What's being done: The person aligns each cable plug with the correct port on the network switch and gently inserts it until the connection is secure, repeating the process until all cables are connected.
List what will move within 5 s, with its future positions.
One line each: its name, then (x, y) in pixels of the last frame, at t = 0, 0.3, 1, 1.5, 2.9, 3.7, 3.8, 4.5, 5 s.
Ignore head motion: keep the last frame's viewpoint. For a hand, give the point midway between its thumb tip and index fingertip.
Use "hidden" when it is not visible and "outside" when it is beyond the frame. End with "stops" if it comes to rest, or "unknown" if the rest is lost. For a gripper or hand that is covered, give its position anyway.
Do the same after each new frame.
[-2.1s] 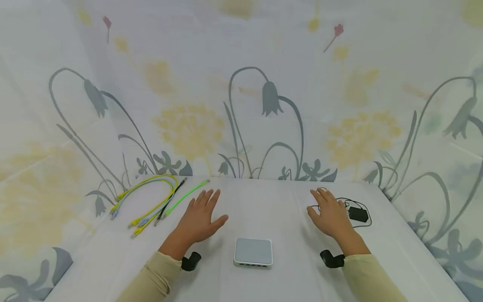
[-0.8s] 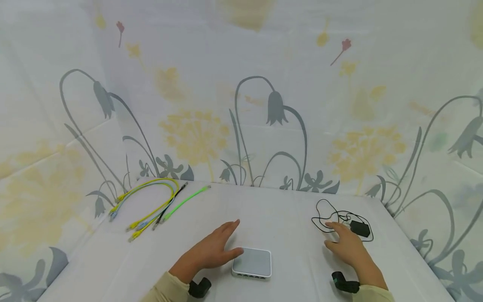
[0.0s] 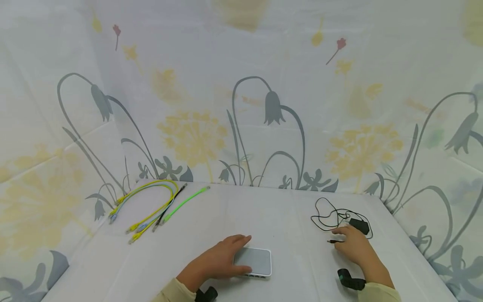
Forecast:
small white and gray network switch: (253, 263) (254, 263) (254, 262) (250, 257) (246, 253) stops
black power adapter with cord: (355, 225) (355, 225) (356, 225) (355, 226) (350, 227) (345, 229) (344, 229) (338, 230) (336, 230)
left hand: (254, 251) (256, 257) (254, 261) (250, 256) (247, 252) stops
right hand: (335, 237) (335, 241) (334, 242) (330, 241) (305, 234) (289, 239) (287, 239) (278, 244) (275, 246)

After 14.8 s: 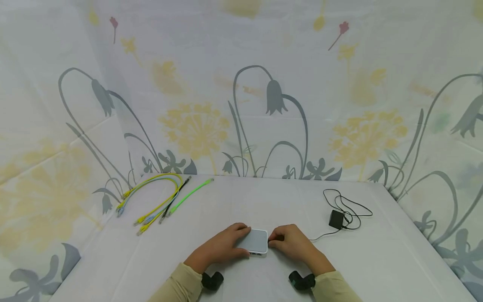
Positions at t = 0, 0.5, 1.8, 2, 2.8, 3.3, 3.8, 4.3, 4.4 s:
small white and gray network switch: (253, 242) (254, 240) (250, 234) (250, 234) (249, 233) (250, 232) (253, 230) stops
right hand: (269, 242) (269, 243) (262, 250) (262, 249) (260, 233) (260, 236) stops

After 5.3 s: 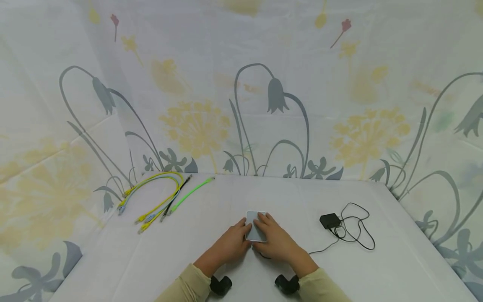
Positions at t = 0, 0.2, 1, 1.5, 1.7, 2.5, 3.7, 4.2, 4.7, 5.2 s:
left hand: (253, 231) (253, 232) (251, 229) (234, 217) (229, 214) (206, 204) (190, 204) (188, 205) (188, 210) (191, 216)

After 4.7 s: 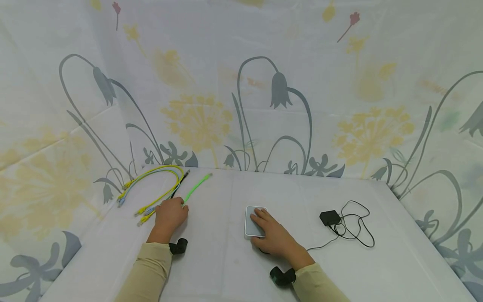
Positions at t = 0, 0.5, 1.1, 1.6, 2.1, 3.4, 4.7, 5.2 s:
green Ethernet cable: (192, 190) (194, 194) (192, 196) (191, 197) (195, 203) (199, 217) (202, 226) (204, 228)
left hand: (188, 205) (190, 210) (195, 214) (204, 217) (211, 220) (224, 225) (231, 228) (235, 228)

